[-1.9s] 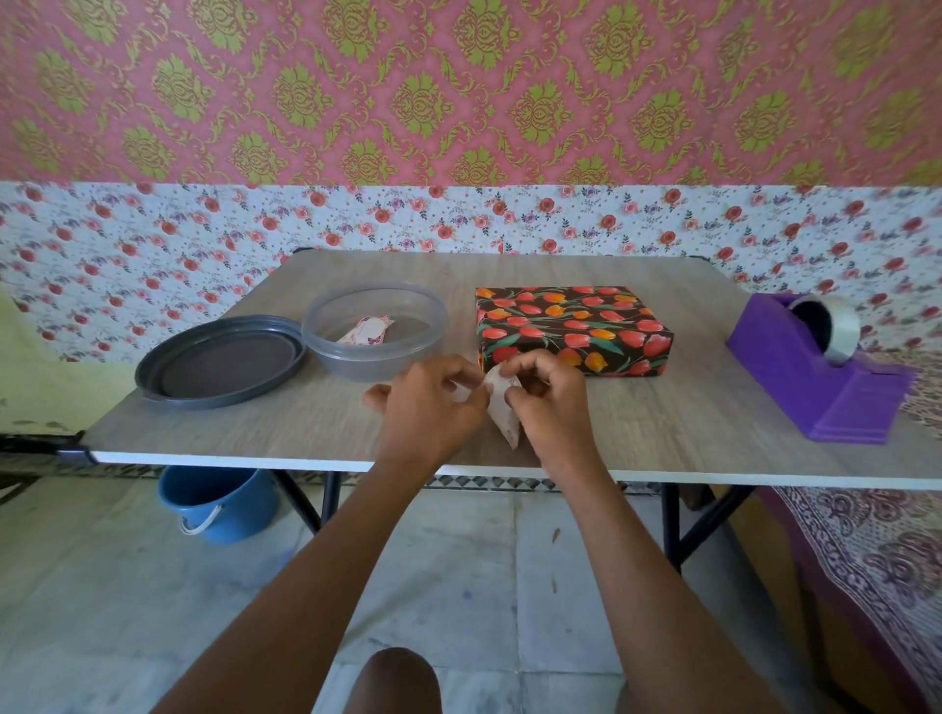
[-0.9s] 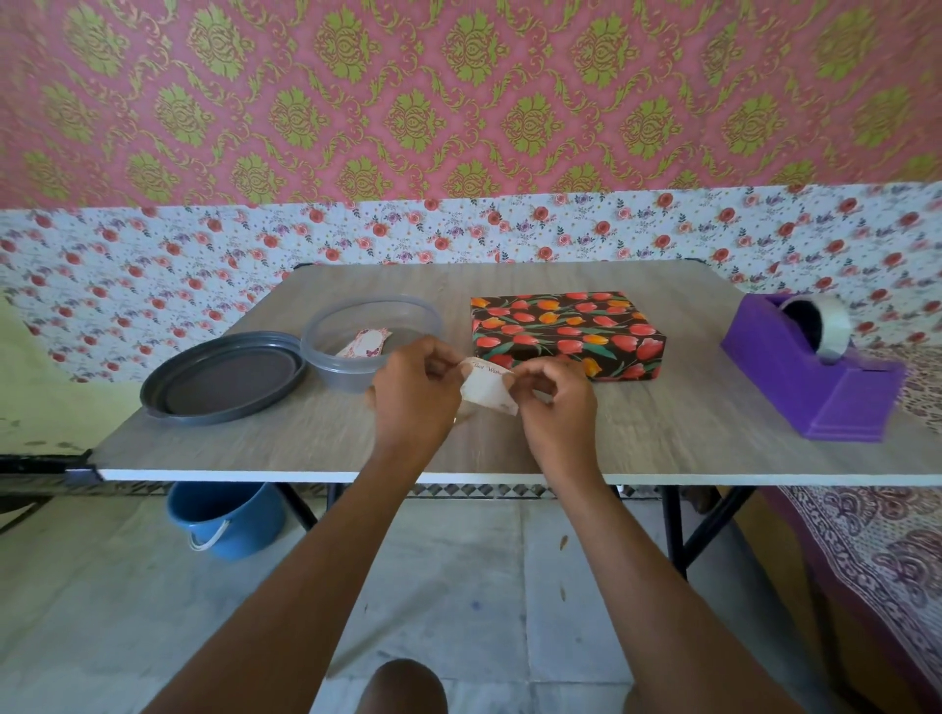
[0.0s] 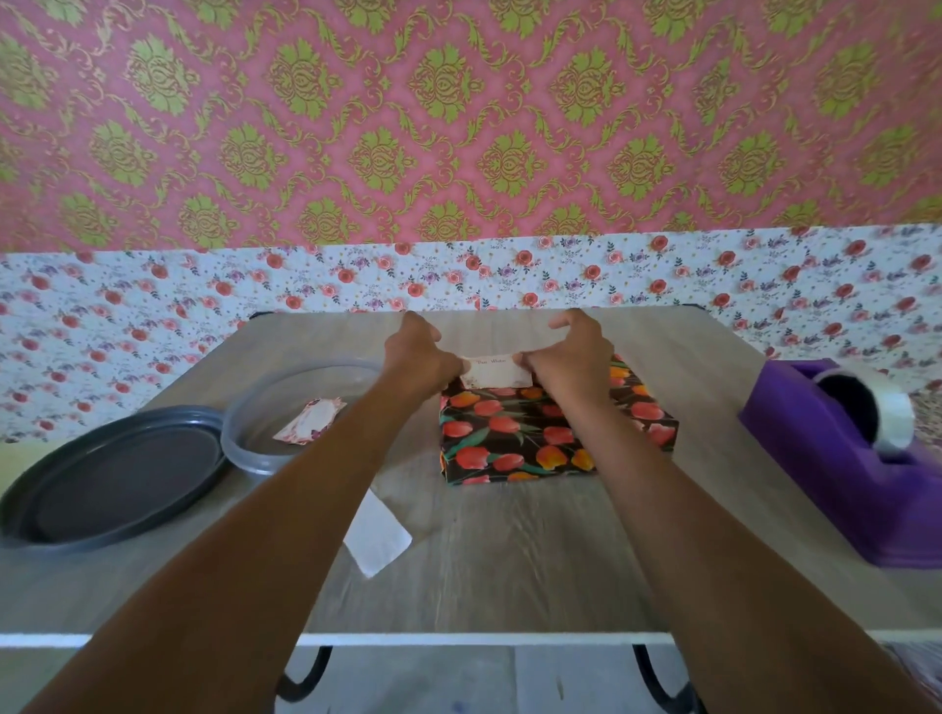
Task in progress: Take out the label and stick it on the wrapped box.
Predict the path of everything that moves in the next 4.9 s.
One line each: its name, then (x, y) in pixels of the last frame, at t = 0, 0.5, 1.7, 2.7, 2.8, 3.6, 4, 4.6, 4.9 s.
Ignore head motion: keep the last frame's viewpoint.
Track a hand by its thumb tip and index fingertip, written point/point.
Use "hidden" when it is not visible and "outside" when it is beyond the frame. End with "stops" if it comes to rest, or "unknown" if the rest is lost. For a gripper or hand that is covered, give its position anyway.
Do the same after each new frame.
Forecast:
left hand: (472, 362)/(438, 337) (469, 366)/(435, 338) (459, 375)/(467, 367) (459, 375)/(446, 368) (459, 380)/(445, 374) (483, 377)/(455, 379) (461, 378)/(456, 372) (453, 383)/(459, 368) (374, 384)/(375, 362)
right hand: (522, 350)/(552, 320) (509, 356)/(545, 335) (524, 367)/(512, 359) (523, 380)/(533, 383) (533, 381)/(529, 379) (514, 370)/(518, 365) (514, 386)/(511, 370) (546, 368)/(531, 382) (462, 399)/(448, 385)

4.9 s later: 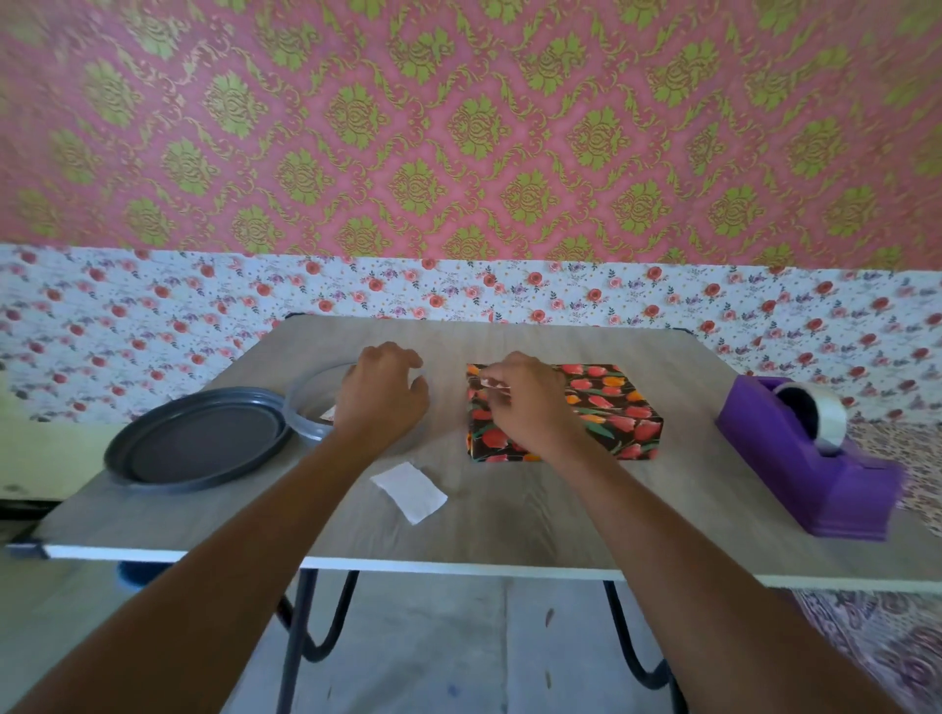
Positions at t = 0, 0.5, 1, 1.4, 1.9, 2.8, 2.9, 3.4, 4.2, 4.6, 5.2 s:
dark grey round lid: (199, 437) (192, 431) (211, 324) (336, 369) (349, 380) (355, 380) (354, 380) (351, 380) (328, 341) (331, 306) (340, 306)
clear round plastic container: (321, 400) (321, 400) (350, 406) (347, 428) (353, 427) (356, 429) (355, 430) (353, 431) (336, 382) (337, 338) (344, 332)
left hand: (419, 374)/(419, 356) (228, 467)/(220, 463) (139, 290)/(151, 317) (246, 364)/(262, 366) (302, 365)/(280, 372) (312, 347)/(324, 342) (319, 347)/(321, 345) (302, 342)/(313, 368) (323, 370)/(290, 346) (321, 344)/(304, 311) (337, 316)/(334, 303)
right hand: (488, 390)/(477, 379) (383, 431)/(371, 418) (384, 424)/(376, 403) (407, 376)/(410, 366) (397, 377)/(411, 386) (398, 358)/(400, 360) (396, 359)/(399, 360) (403, 360)/(398, 363) (358, 339)/(369, 346) (361, 320)/(367, 307) (368, 300)/(367, 295)

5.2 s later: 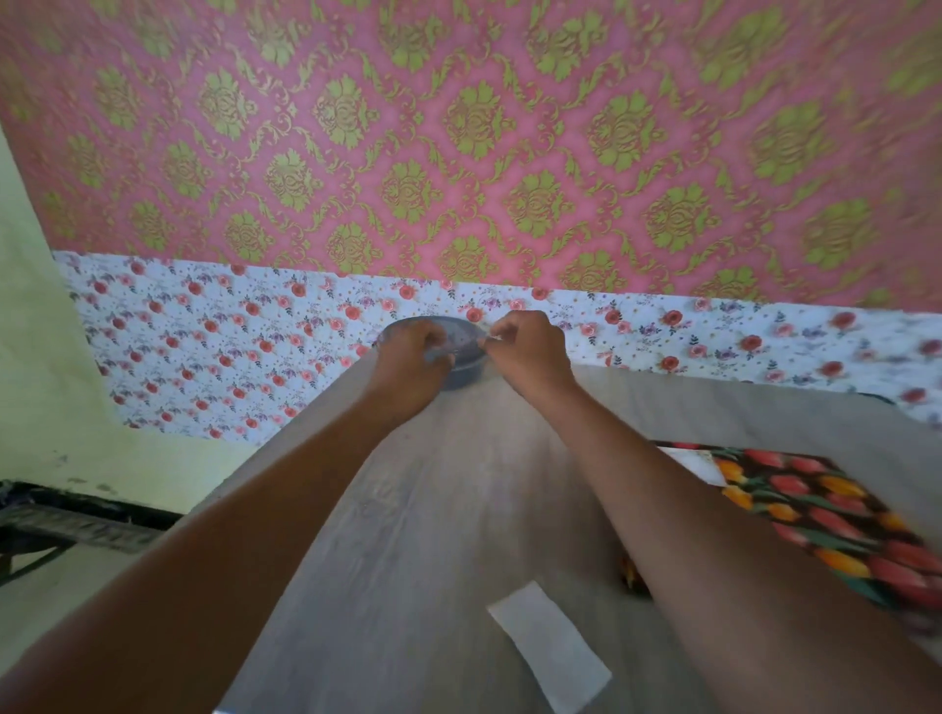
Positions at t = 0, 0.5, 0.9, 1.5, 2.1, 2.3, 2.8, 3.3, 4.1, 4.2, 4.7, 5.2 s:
white gift label with red border: (695, 465) (695, 465) (695, 465) (695, 465) (695, 465) (678, 454) (585, 349) (574, 341) stops
white label backing paper: (549, 648) (549, 648) (549, 648) (549, 648) (549, 648) (549, 648) (549, 648) (549, 648) (549, 648) (549, 648) (562, 635) (597, 566)
box wrapped in tulip paper: (802, 523) (802, 523) (802, 523) (802, 523) (735, 520) (721, 502) (618, 383) (602, 371) stops
left hand: (444, 359)/(441, 342) (666, 513)/(663, 485) (713, 537)/(660, 474) (725, 540)/(663, 458) (740, 586)/(663, 485) (691, 535)/(646, 468) (568, 399)/(571, 375) (554, 374)/(556, 354) (583, 515)/(570, 492) (573, 568)/(554, 545) (568, 681)/(576, 676) (604, 586)/(599, 569)
right hand: (485, 342)/(483, 336) (727, 465)/(693, 460) (730, 508)/(719, 473) (723, 499)/(699, 452) (884, 576)/(897, 532) (846, 562)/(882, 501) (705, 407)/(716, 379) (666, 392)/(682, 370) (662, 520)/(668, 495) (643, 577)/(636, 535) (629, 660)/(599, 604) (637, 574)/(641, 574)

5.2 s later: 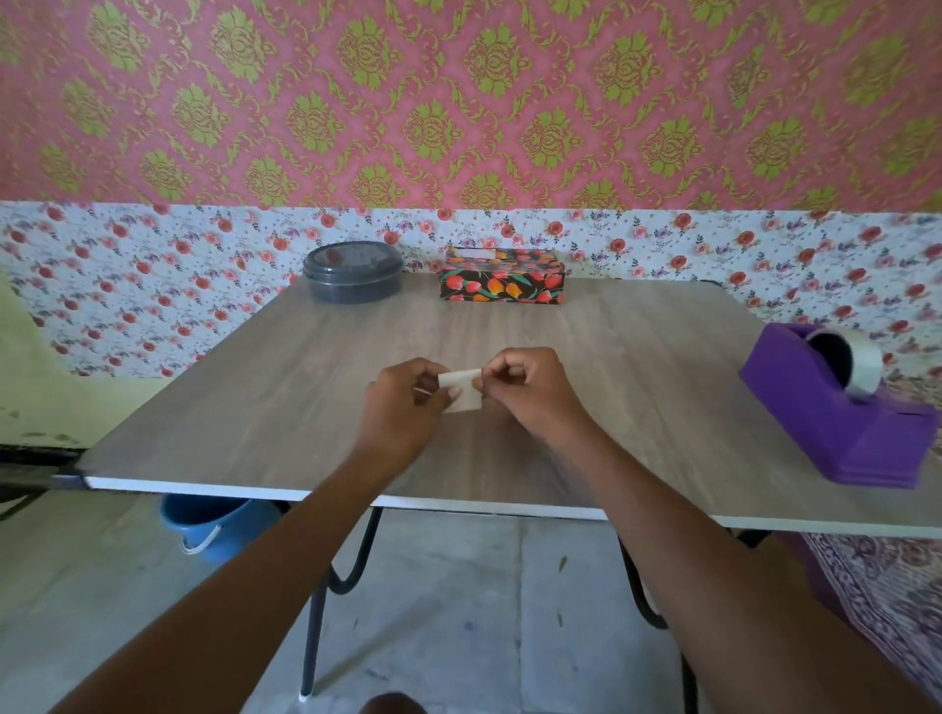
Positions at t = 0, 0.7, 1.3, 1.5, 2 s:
white label backing paper: (461, 390) (431, 248) (193, 175) (57, 189) (18, 277)
left hand: (455, 392)/(452, 382) (412, 203)/(400, 190) (126, 94)/(117, 67) outside outside
right hand: (477, 383)/(477, 381) (449, 209)/(461, 203) (179, 88)/(183, 71) (15, 105)/(21, 88) outside

